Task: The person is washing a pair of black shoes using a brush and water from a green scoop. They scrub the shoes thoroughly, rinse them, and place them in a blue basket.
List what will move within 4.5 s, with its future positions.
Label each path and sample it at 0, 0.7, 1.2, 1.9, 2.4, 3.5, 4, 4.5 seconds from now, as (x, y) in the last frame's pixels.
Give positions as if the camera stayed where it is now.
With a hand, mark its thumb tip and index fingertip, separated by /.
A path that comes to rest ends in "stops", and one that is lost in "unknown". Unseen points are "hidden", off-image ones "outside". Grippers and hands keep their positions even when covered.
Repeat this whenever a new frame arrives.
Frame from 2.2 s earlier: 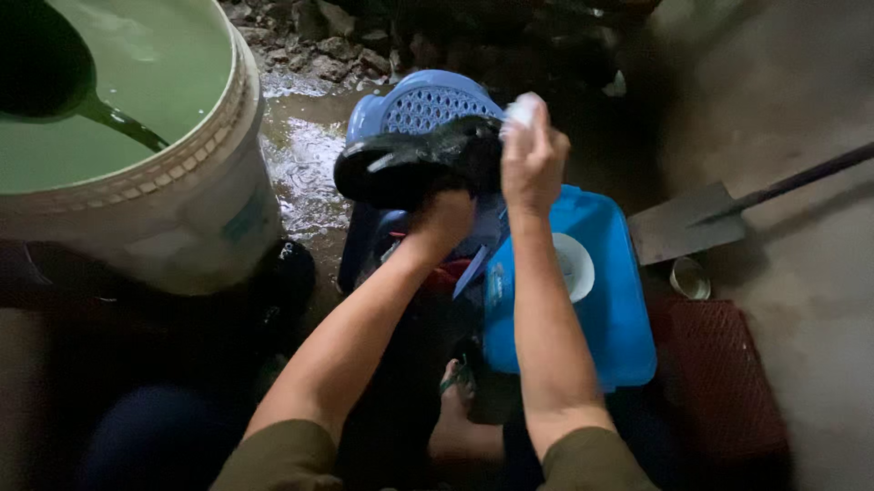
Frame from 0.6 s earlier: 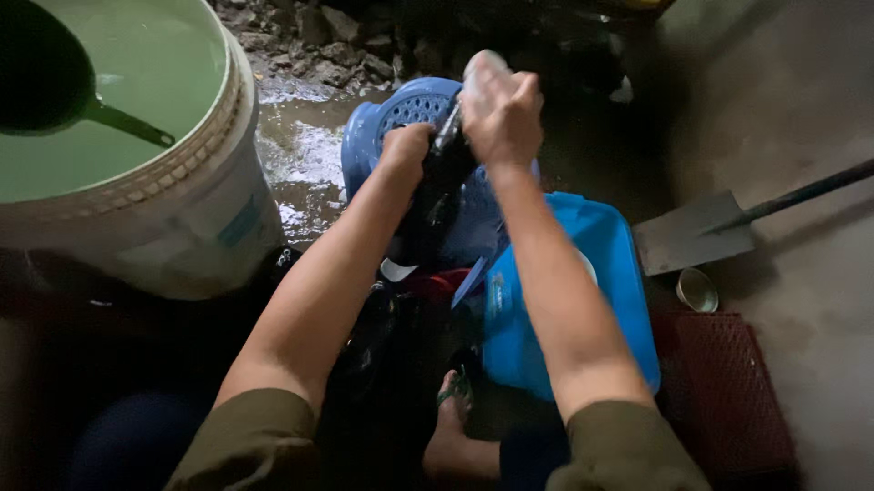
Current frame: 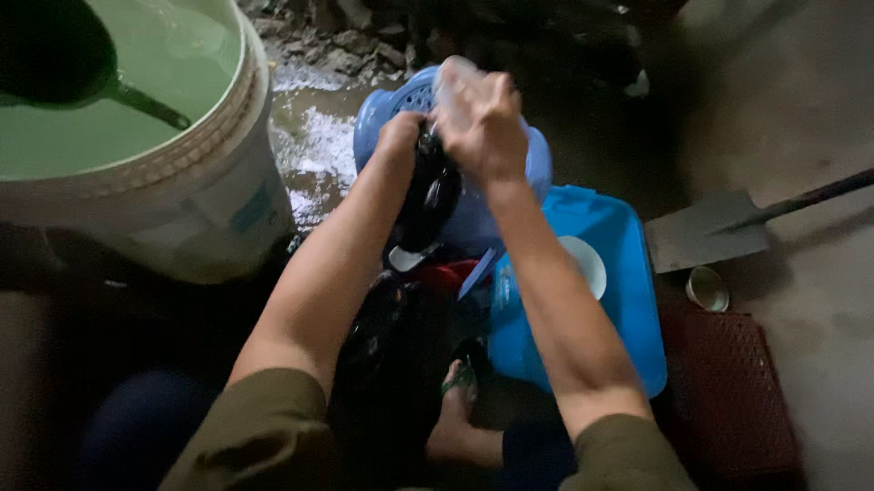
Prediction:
black clog shoe: (430, 188) (446, 127) (386, 100) (414, 145) (400, 146) (440, 138) (454, 145) (458, 124)
white scrub brush: (456, 90) (431, 227) (475, 256) (509, 115) (506, 122) (489, 120) (504, 137) (509, 154)
left hand: (425, 110)/(429, 118) (412, 107)/(409, 119) (435, 70)/(432, 99) (458, 190)/(462, 180) (437, 195)/(440, 193) (453, 182)/(422, 102) (439, 171)/(443, 119) (455, 100)/(448, 80)
right hand: (433, 109)/(446, 68) (419, 250)/(411, 224) (468, 271)/(465, 246) (503, 130)/(521, 92) (506, 124)/(514, 99) (480, 120)/(501, 99) (490, 150)/(495, 130) (496, 162)/(510, 133)

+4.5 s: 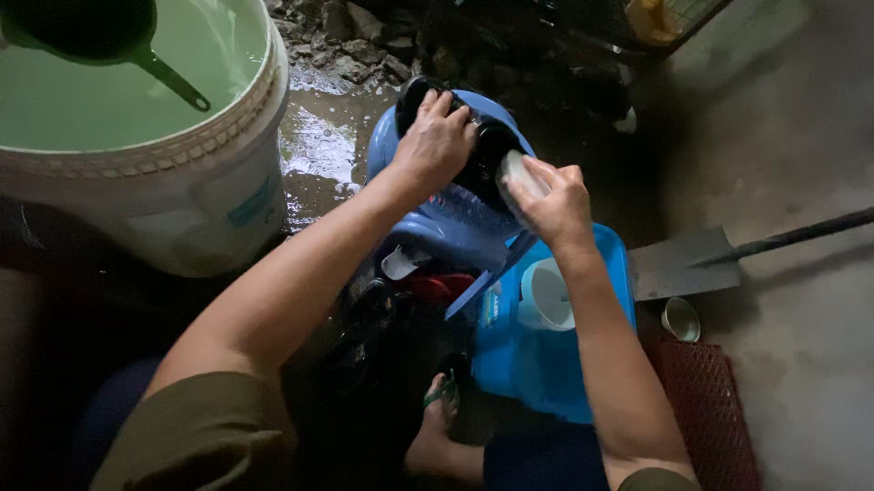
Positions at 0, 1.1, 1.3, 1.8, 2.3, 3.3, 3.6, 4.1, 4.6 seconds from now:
black clog shoe: (478, 147) (469, 176) (469, 181) (471, 171) (459, 173) stops
white scrub brush: (520, 180) hidden hidden hidden (474, 142) (456, 39) (479, 67) (477, 89) (495, 112)
green water scoop: (93, 22) (93, 22) (93, 22) (93, 22) (93, 22) outside (365, 27) (390, 52) (322, 116)
left hand: (475, 124)/(469, 105) (481, 130)/(481, 131) (477, 128)/(474, 123) (475, 133)/(472, 126) outside/(92, 46) (248, 30)/(244, 54) (429, 60)/(418, 70) (428, 89)/(422, 97) (405, 127)/(408, 146)
right hand: (507, 187)/(523, 160) (483, 166)/(477, 146) (480, 171)/(483, 156) (478, 160)/(473, 129) (480, 160)/(482, 136) (492, 45)/(488, 0) (460, 102)/(478, 74) (470, 98)/(479, 71) (484, 131)/(514, 120)

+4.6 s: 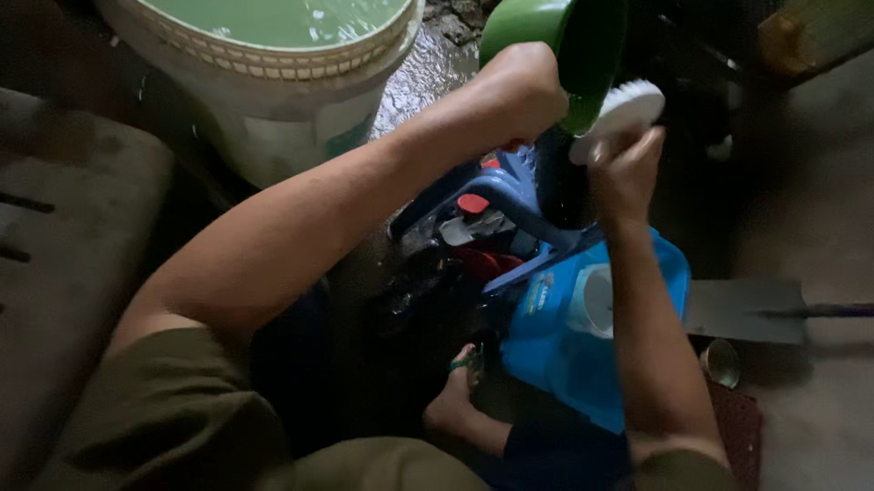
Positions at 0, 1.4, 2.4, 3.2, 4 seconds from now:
white scrub brush: (619, 119) (537, 148) (582, 175) (667, 163) (643, 118)
green water scoop: (563, 52) (434, 42) (413, 33) (429, 39) (520, 54)
left hand: (537, 105)/(535, 124) (498, 114)/(484, 119) (499, 70)/(501, 96) (520, 87)/(517, 108) (579, 136)/(559, 121)
right hand: (600, 134)/(634, 132) (518, 169)/(542, 121) (566, 154)/(603, 152) (706, 124)/(668, 124) (632, 128)/(646, 113)

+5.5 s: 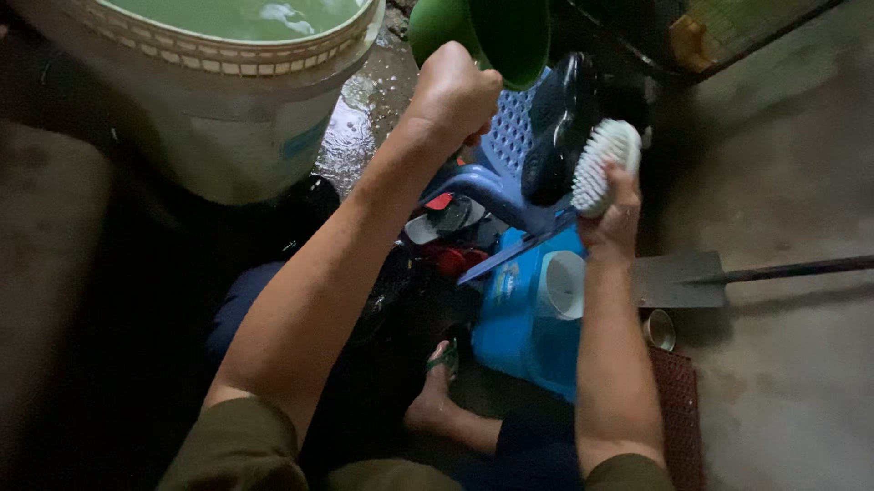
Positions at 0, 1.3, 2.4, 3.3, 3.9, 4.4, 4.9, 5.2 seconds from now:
black clog shoe: (560, 130) (525, 128) (542, 153) (534, 151) (570, 177) (596, 171) (612, 196) (633, 188)
white scrub brush: (605, 165) (556, 125) (569, 90) (559, 171) (594, 130) (625, 170) (560, 178) (580, 173)
green water scoop: (485, 33) (470, 44) (500, 33) (537, 73) (411, 41) (253, 2) (561, 109) (566, 129)
left hand: (495, 76)/(486, 106) (488, 93)/(477, 100) (511, 88)/(504, 96) (514, 79)/(513, 95) (334, 248)/(327, 263) (350, 190)/(342, 203) (531, 117)/(520, 122) (547, 162)/(529, 179)
right hand: (612, 162)/(611, 131) (507, 134)/(560, 112) (555, 66)/(561, 69) (538, 161)/(570, 152) (608, 149)/(623, 126) (585, 180)/(649, 166) (553, 184)/(573, 171) (555, 177)/(580, 162)

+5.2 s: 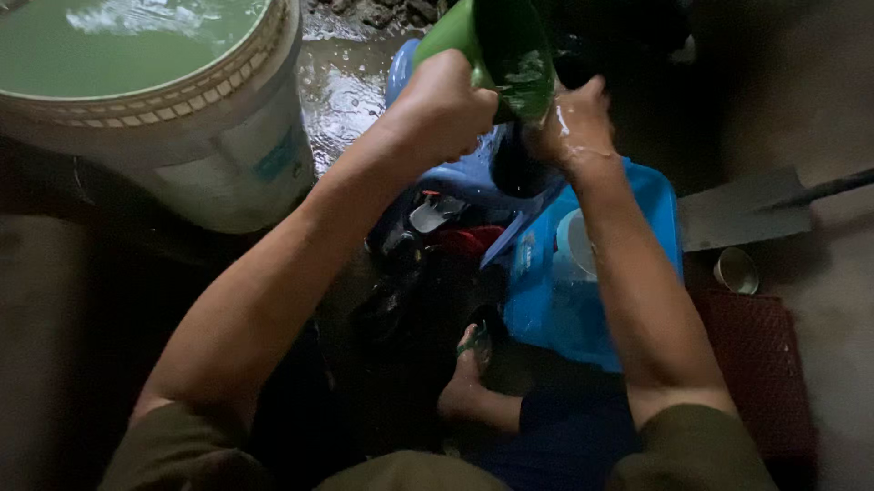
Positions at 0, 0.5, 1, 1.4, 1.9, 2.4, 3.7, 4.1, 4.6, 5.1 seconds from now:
black clog shoe: (533, 130) (533, 130) (508, 81) (503, 83) (520, 69) (533, 59) (533, 59) (533, 59) (533, 71) (550, 85)
white scrub brush: (557, 98) (579, 78) (555, 74) (564, 80) (519, 103) (479, 147) (495, 84) (477, 90) (571, 71) (573, 80)
green water scoop: (494, 57) (436, 56) (388, 42) (369, 49) (413, 56) (353, 29) (322, 35) (316, 38) (323, 30) (401, 31)
left hand: (487, 100)/(472, 125) (439, 117)/(430, 142) (400, 90)/(383, 109) (402, 101)/(393, 107) (455, 98)/(448, 113) (389, 57)/(389, 81) (368, 64)/(360, 70) (370, 69)/(361, 75) (366, 56)/(356, 69) (449, 104)/(428, 95)
right hand: (529, 111)/(555, 85) (555, 95)/(570, 78) (510, 106)/(555, 69) (534, 91)/(553, 75) (502, 134)/(509, 91) (484, 177)/(464, 136) (485, 99)/(512, 62) (471, 98)/(481, 74) (549, 86)/(569, 60) (537, 73)/(573, 67)

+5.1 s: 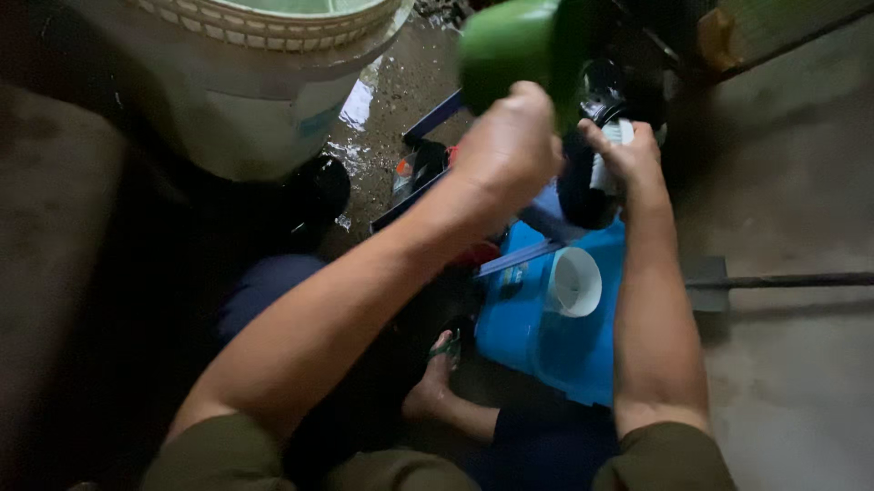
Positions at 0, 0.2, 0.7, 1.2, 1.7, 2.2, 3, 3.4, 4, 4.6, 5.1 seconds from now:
black clog shoe: (595, 147) (599, 177) (522, 191) (342, 281) (342, 238) (342, 198) (330, 220) stops
white scrub brush: (612, 150) (612, 137) (566, 208) (366, 253) (350, 246) (316, 187) (302, 196) (295, 200) (333, 170) (431, 247) (657, 159)
green water scoop: (530, 57) (560, 86) (463, 113) (306, 177) (321, 165) (249, 178) (203, 165) (229, 179) (217, 167) (293, 166) (416, 96)
black clog shoe: (377, 286) (377, 286) (377, 286) hidden hidden hidden hidden hidden hidden (389, 239) (599, 216)
left hand: (545, 138)/(526, 122) (576, 160)/(559, 149) (421, 124)/(413, 136) (274, 214)/(257, 224) (297, 212)/(278, 216) (237, 214)/(218, 225) (187, 200)/(155, 211) (213, 215)/(193, 218) (206, 206)/(175, 210) (249, 191)/(198, 210) (368, 124)/(327, 137)
right hand: (587, 132)/(614, 139) (606, 130)/(613, 146) (553, 185)/(551, 177) (356, 231)/(362, 243) (328, 248)/(365, 234) (318, 208)/(311, 176) (235, 250)/(243, 236) (297, 201)/(308, 187) (322, 175)/(336, 158) (417, 259)/(433, 237) (633, 188)/(651, 155)

